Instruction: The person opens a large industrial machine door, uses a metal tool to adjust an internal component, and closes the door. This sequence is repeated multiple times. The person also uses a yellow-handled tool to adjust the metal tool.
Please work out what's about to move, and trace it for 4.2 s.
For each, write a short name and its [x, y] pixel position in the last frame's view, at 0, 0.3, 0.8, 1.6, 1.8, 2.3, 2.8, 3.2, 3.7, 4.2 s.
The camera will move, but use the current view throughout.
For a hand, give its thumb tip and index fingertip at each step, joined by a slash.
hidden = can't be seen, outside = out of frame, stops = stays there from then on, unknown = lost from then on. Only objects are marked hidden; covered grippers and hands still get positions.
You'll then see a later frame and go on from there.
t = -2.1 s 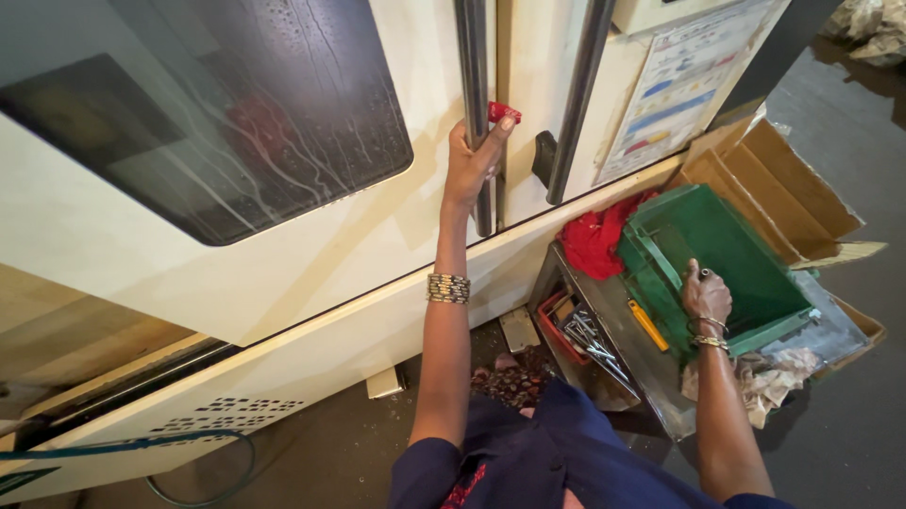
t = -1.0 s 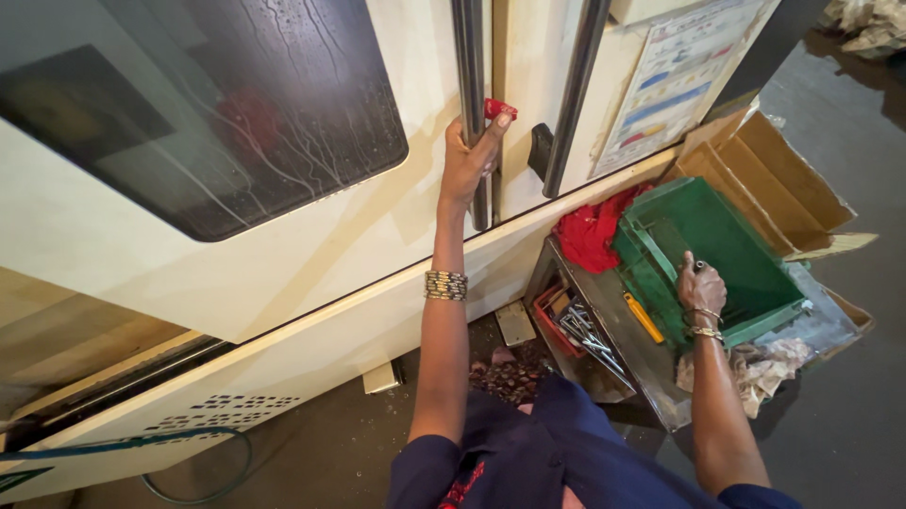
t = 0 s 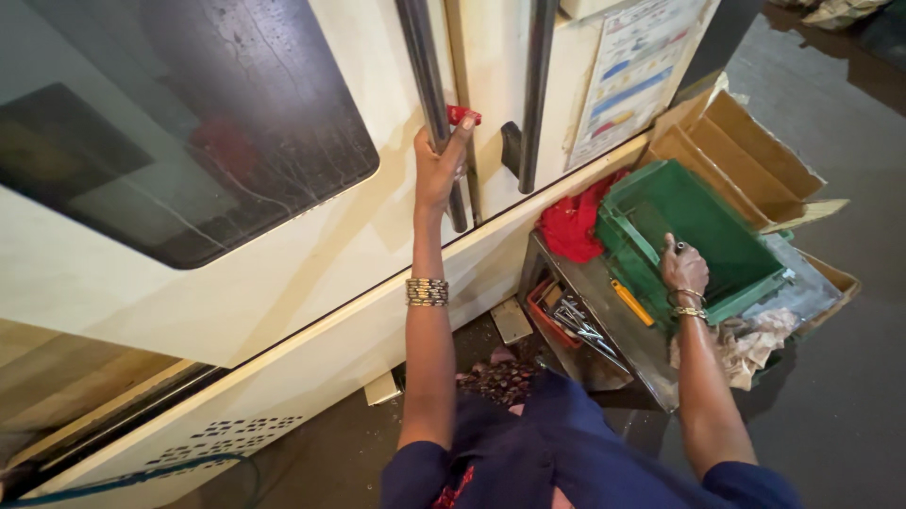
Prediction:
cream sliding machine door with window: [243, 163] [243, 163] [243, 161] [150, 216] [142, 232] [132, 280] outside outside outside outside
small red cloth scrap: [463, 116] [462, 118] [462, 119] [338, 173] [289, 198] [205, 241] [190, 259] [186, 275] [183, 303] [179, 328]
plain metal rod: [681, 247] [680, 246] [681, 246] [675, 247] [675, 248] [675, 250] [694, 244] [458, 231] [252, 103] [272, 113]
machined metal rod: hidden hidden hidden hidden hidden [240, 85] [240, 85] [240, 85] [240, 85] [242, 107]
left hand: [470, 119]/[475, 126] [469, 119]/[475, 126] [466, 115]/[470, 124] [342, 173]/[350, 177] [293, 194]/[304, 201] [206, 232]/[224, 243] [193, 252]/[203, 255] [186, 272]/[200, 275] [184, 296]/[195, 294] [188, 321]/[194, 318]
right hand: [662, 223]/[671, 243] [662, 223]/[671, 243] [664, 221]/[669, 241] [660, 225]/[670, 246] [659, 230]/[667, 251] [661, 228]/[669, 249] [691, 228]/[691, 233] [479, 230]/[473, 228] [259, 74]/[244, 77] [290, 81]/[273, 104]

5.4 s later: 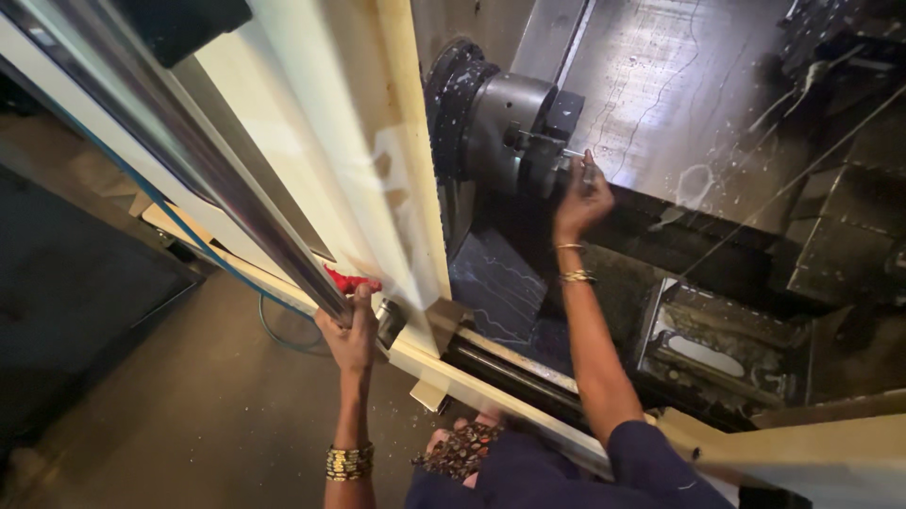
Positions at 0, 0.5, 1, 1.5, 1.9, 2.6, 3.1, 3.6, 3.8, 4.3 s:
cream sliding machine door with window: [241, 184] [250, 194] [251, 194] [259, 165] [256, 124] [371, 203] [463, 249] [565, 254] [575, 252] [523, 230]
small red cloth scrap: [351, 281] [345, 281] [351, 283] [401, 269] [436, 266] [437, 269] [534, 316] [645, 360] [642, 359] [651, 353]
machined metal rod: [586, 177] [582, 189] [572, 191] [586, 187] [580, 327] outside outside outside outside outside
left hand: [365, 284]/[369, 285] [355, 281]/[366, 283] [360, 281]/[372, 285] [407, 271]/[413, 273] [436, 265]/[442, 270] [443, 264]/[450, 275] [544, 313]/[543, 319] [656, 364]/[652, 363] [658, 364]/[655, 364] [663, 363]/[657, 361]
right hand: [586, 155]/[600, 146] [560, 179]/[586, 148] [551, 188]/[587, 149] [559, 181]/[595, 149] [565, 313]/[579, 294] outside outside outside outside [661, 507]/[674, 487]

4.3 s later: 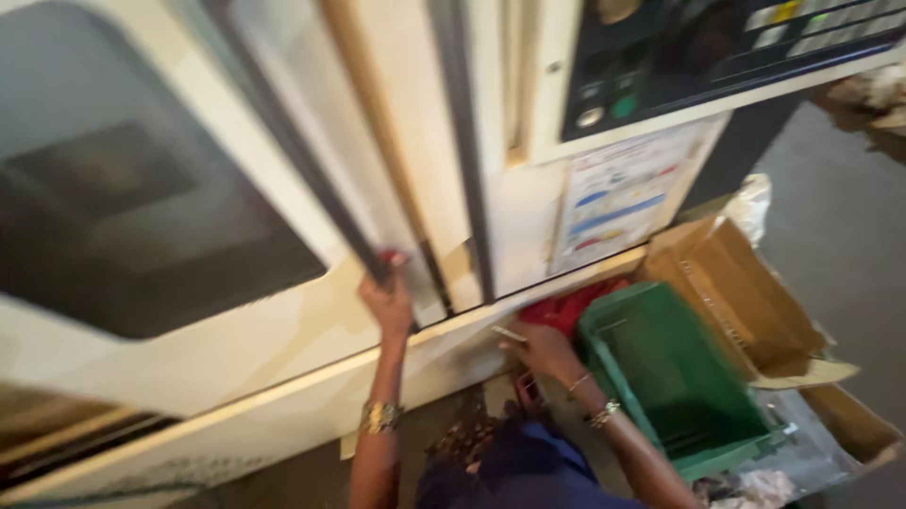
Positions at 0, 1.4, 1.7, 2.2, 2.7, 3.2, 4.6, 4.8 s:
cream sliding machine door with window: [191, 240] [229, 257] stops
small red cloth scrap: [391, 257] [499, 355] [492, 351] [496, 357] [489, 362] [484, 351] [498, 353] [494, 355]
machined metal rod: [510, 335] [550, 356] [550, 364] [551, 371] [533, 381] [523, 375] stops
left hand: [398, 256]/[402, 259] [529, 383]/[520, 366] [528, 390]/[514, 341] [537, 393]/[517, 347] [533, 393]/[514, 368] [524, 385]/[519, 374] [514, 380]/[523, 372] [513, 382]/[520, 385]
right hand: [500, 345]/[501, 328] [548, 349]/[547, 350] [551, 353]/[554, 347] [543, 361]/[551, 365] [543, 368]/[543, 352] [528, 365]/[531, 343] [607, 392]/[603, 380] [621, 404]/[609, 374]

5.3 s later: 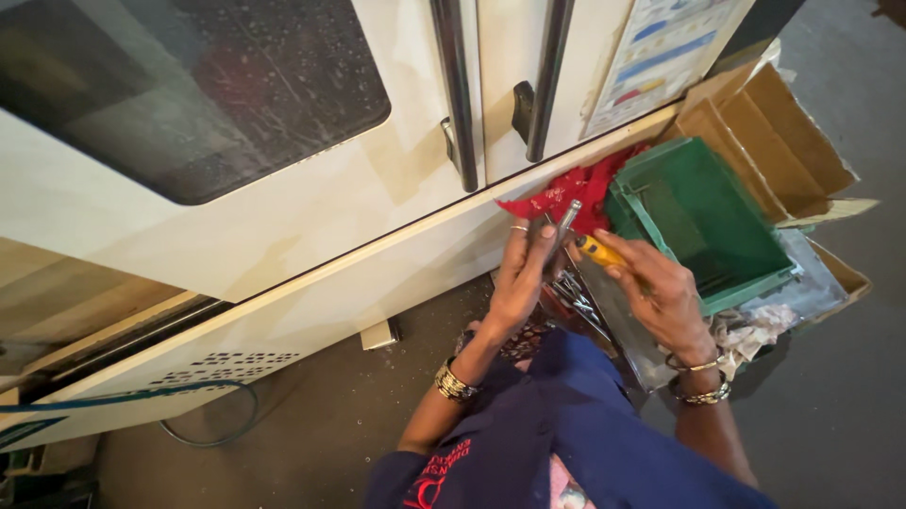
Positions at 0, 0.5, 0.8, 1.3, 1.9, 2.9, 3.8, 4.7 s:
small red cloth scrap: [525, 208] [528, 214] [526, 223] [524, 218] [514, 218] [525, 228] [515, 222] [540, 227]
machined metal rod: [563, 228] [561, 231] [553, 229] [548, 229] [557, 224] [559, 236] [554, 239] [582, 256]
yellow-handled deburring tool: [602, 253] [604, 257] [592, 256] [585, 252] [600, 253] [599, 255] [605, 263] [624, 252]
left hand: [549, 230]/[558, 224] [567, 239]/[549, 223] [561, 239]/[546, 227] [560, 234]/[552, 221] [547, 239]/[546, 218] [571, 245]/[556, 232] [588, 256]/[550, 236] [585, 272]/[559, 227]
right hand: [612, 271]/[606, 234] [599, 270]/[596, 230] [592, 269]/[592, 232] [585, 261]/[589, 227] [587, 258]/[593, 229] [589, 261]/[593, 231] [591, 262]/[592, 231] [584, 259]/[582, 249]

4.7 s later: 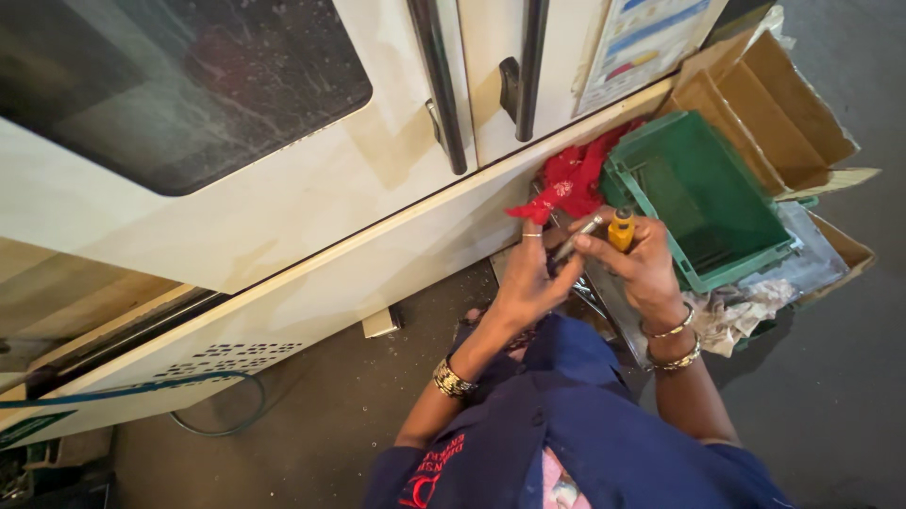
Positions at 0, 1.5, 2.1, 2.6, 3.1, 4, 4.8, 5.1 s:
small red cloth scrap: [534, 209] [505, 203] [516, 207] [509, 199] [514, 202] [513, 200] [491, 187] [497, 191]
machined metal rod: [578, 238] [542, 219] [532, 223] [538, 234] [543, 234] [554, 223] [527, 201] [533, 220]
yellow-handled deburring tool: [620, 232] [584, 232] [569, 230] [580, 239] [605, 236] [623, 225] [601, 216] [609, 218]
left hand: [581, 253]/[554, 208] [530, 231]/[532, 209] [545, 222]/[537, 214] [500, 222]/[540, 256] [507, 228]/[540, 251] [554, 234]/[536, 194] [522, 216]/[524, 188] [519, 214]/[531, 198]
right hand: [579, 241]/[578, 230] [568, 236]/[569, 207] [560, 238]/[566, 210] [560, 240]/[558, 212] [561, 237]/[562, 210] [568, 225]/[570, 221] [572, 214]/[576, 204] [576, 218]/[583, 219]

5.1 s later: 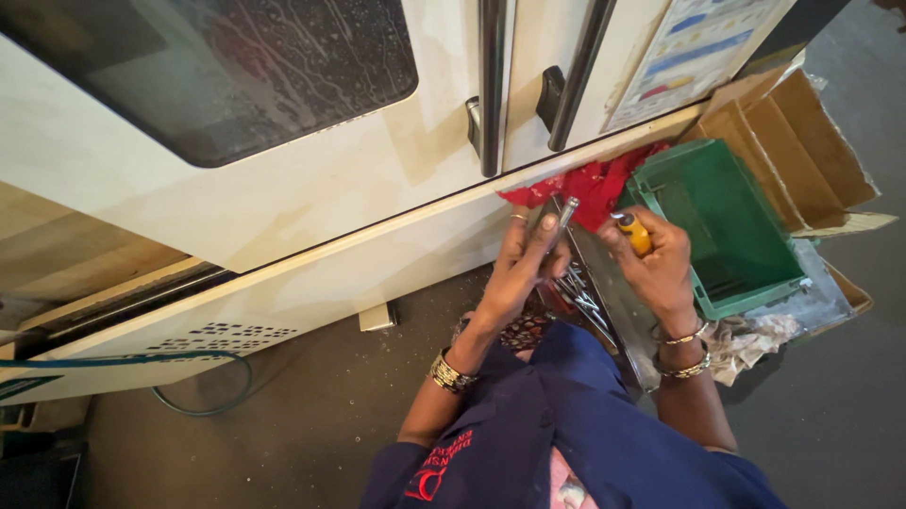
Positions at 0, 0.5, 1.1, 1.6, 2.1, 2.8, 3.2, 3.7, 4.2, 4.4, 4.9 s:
machined metal rod: [561, 226] [555, 234] [545, 229] [541, 224] [553, 235] [547, 249] [535, 242] stops
yellow-handled deburring tool: [634, 233] [607, 227] [636, 241] [598, 289] [616, 300] [594, 321] [617, 304] [580, 261] [614, 255] [607, 257] [604, 257]
left hand: [549, 219]/[561, 205] [542, 217]/[557, 235] [533, 216]/[550, 222] [528, 215]/[554, 199] [548, 234]/[570, 187] [537, 246]/[562, 226] [526, 234]/[562, 207] [521, 230]/[575, 212] [519, 227]/[566, 206] [522, 227]/[578, 209] [525, 228]/[579, 209]
right hand: [602, 230]/[607, 232] [604, 230]/[591, 212] [603, 240]/[605, 216] [548, 290]/[562, 258] [557, 304]/[580, 255] [551, 318]/[562, 267] [585, 340]/[584, 260] [577, 268]/[567, 242] [557, 270]/[557, 246] stops

